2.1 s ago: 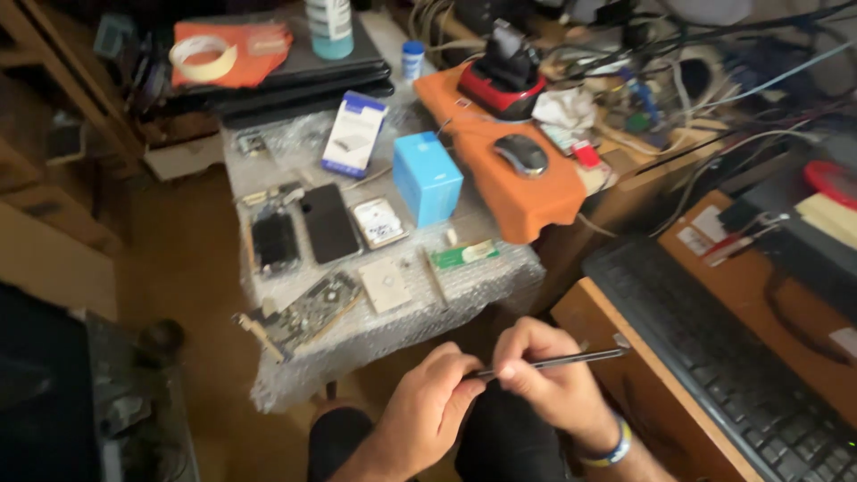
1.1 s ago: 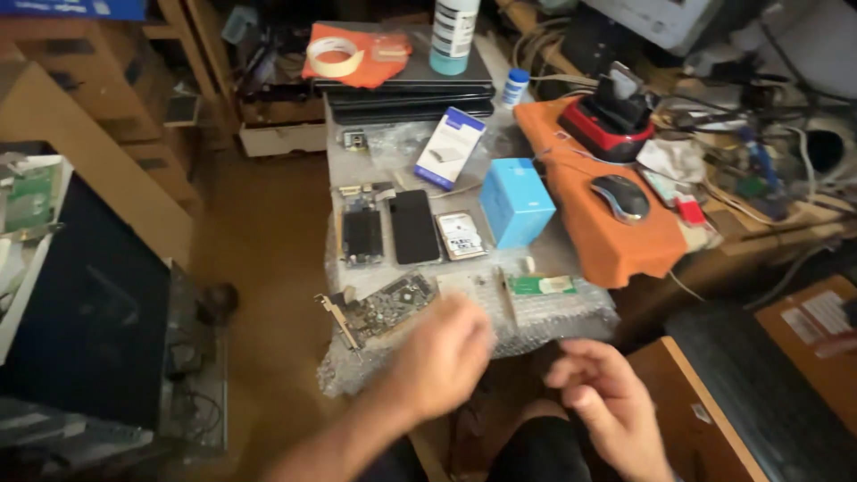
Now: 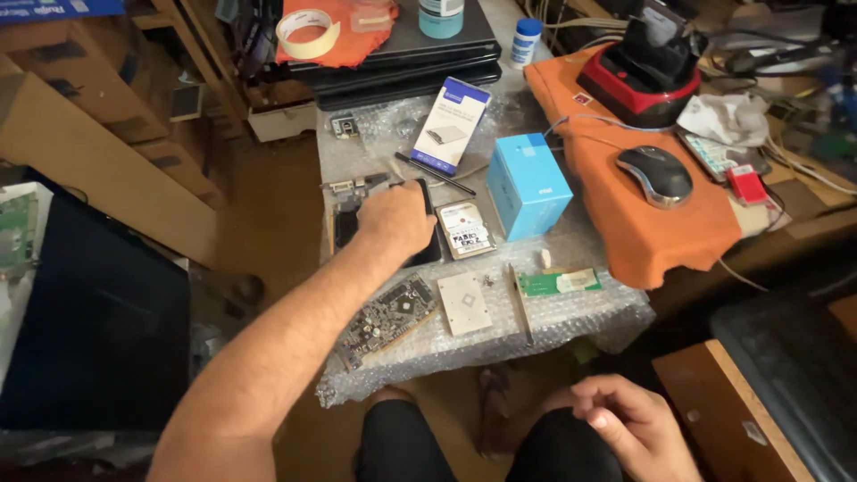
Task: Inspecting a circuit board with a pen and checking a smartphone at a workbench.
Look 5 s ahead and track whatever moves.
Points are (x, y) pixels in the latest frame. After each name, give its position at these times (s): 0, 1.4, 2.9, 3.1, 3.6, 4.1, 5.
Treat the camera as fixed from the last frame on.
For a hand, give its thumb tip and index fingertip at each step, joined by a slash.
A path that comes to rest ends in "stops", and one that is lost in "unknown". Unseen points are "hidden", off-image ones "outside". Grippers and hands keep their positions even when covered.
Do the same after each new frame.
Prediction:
smartphone in a clear case: (419, 228) (439, 205) (560, 404) (554, 405) (544, 393) (538, 373) (541, 361)
left hand: (441, 222)/(411, 206) (462, 235)/(420, 200) (513, 396)/(524, 361) (519, 405)/(537, 374) (512, 403)/(525, 359) (507, 387)/(515, 342) (509, 376)/(514, 331)
right hand: (593, 413)/(580, 399) (621, 447)/(596, 429) (609, 455)/(563, 370) (585, 471)/(553, 386) (551, 455)/(548, 387) (546, 436)/(544, 373) (573, 392)/(537, 357)

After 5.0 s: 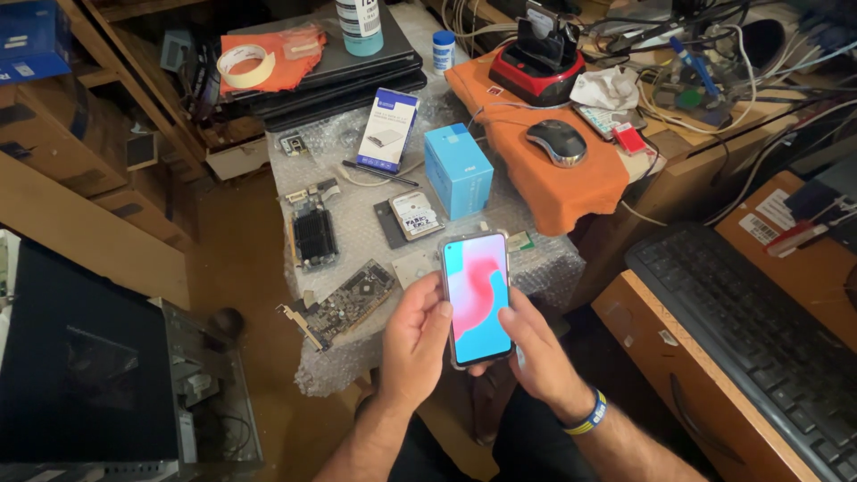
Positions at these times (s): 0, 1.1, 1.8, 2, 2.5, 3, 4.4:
left hand: (447, 307)/(447, 272) (448, 295)/(451, 262) (445, 292)/(446, 259) (446, 292)/(449, 258) (450, 298)/(454, 263) (452, 301)/(459, 264) (469, 325)/(469, 281)
right hand: (501, 311)/(475, 296) (484, 321)/(481, 288) (494, 337)/(478, 280) stops

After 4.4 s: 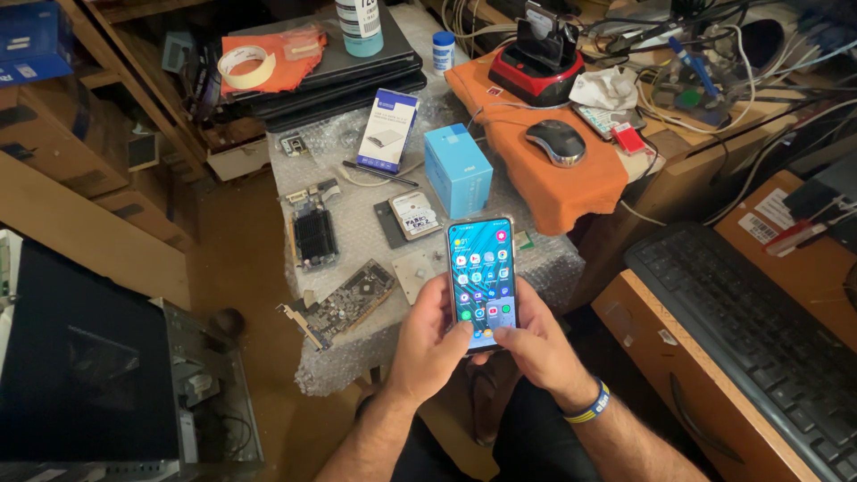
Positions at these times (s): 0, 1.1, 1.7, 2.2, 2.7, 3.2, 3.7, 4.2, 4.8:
left hand: (468, 324)/(468, 280) (465, 330)/(474, 285) (470, 327)/(475, 282) (472, 327)/(476, 283) (473, 325)/(476, 281) (471, 322)/(477, 279) (472, 322)/(478, 278) (463, 299)/(466, 257) (460, 282)/(468, 242)

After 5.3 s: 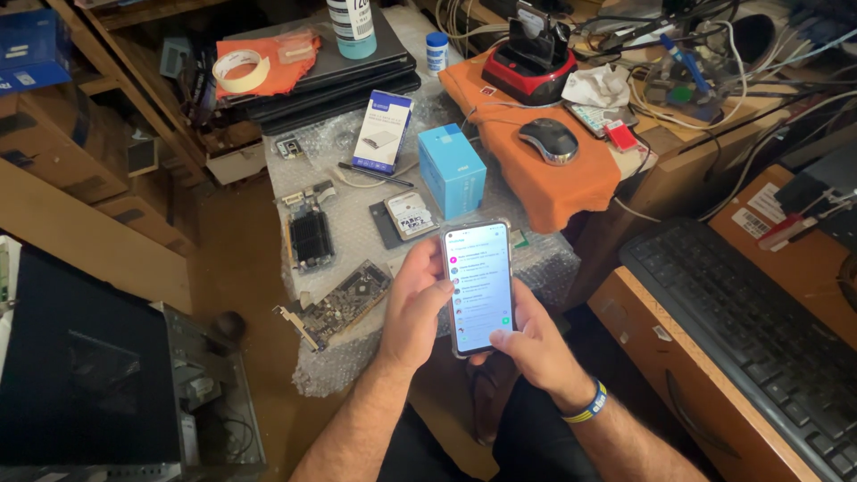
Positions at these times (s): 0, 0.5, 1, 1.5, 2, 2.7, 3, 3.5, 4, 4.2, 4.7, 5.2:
smartphone in a clear case: (479, 288) (479, 288) (480, 289) (476, 287) (476, 290) (480, 290) (542, 280) (617, 287) (615, 288) (596, 290) (551, 305) (509, 298)
green circuit card with metal bracket: (517, 240) (517, 240) (517, 240) (517, 240) (517, 240) (517, 240) (517, 240) (488, 246) (456, 219) (440, 241) (442, 230) (438, 211)
left hand: (451, 281)/(459, 240) (450, 281)/(458, 241) (451, 281)/(459, 238) (463, 293)/(471, 260) (467, 281)/(469, 262) (452, 284)/(477, 267) (431, 282)/(439, 245) (453, 293)/(465, 286) (435, 261)/(448, 254) (414, 280)/(411, 280) (411, 279)/(421, 275) (410, 258)/(418, 251)
right hand: (489, 334)/(477, 285) (489, 334)/(476, 282) (490, 335)/(479, 286) (487, 332)/(474, 285) (485, 334)/(476, 286) (488, 332)/(477, 289) (541, 323)/(542, 285) (611, 331)/(603, 289) (612, 333)/(598, 290) (593, 335)/(582, 298) (553, 350)/(538, 305) (521, 363)/(503, 301)

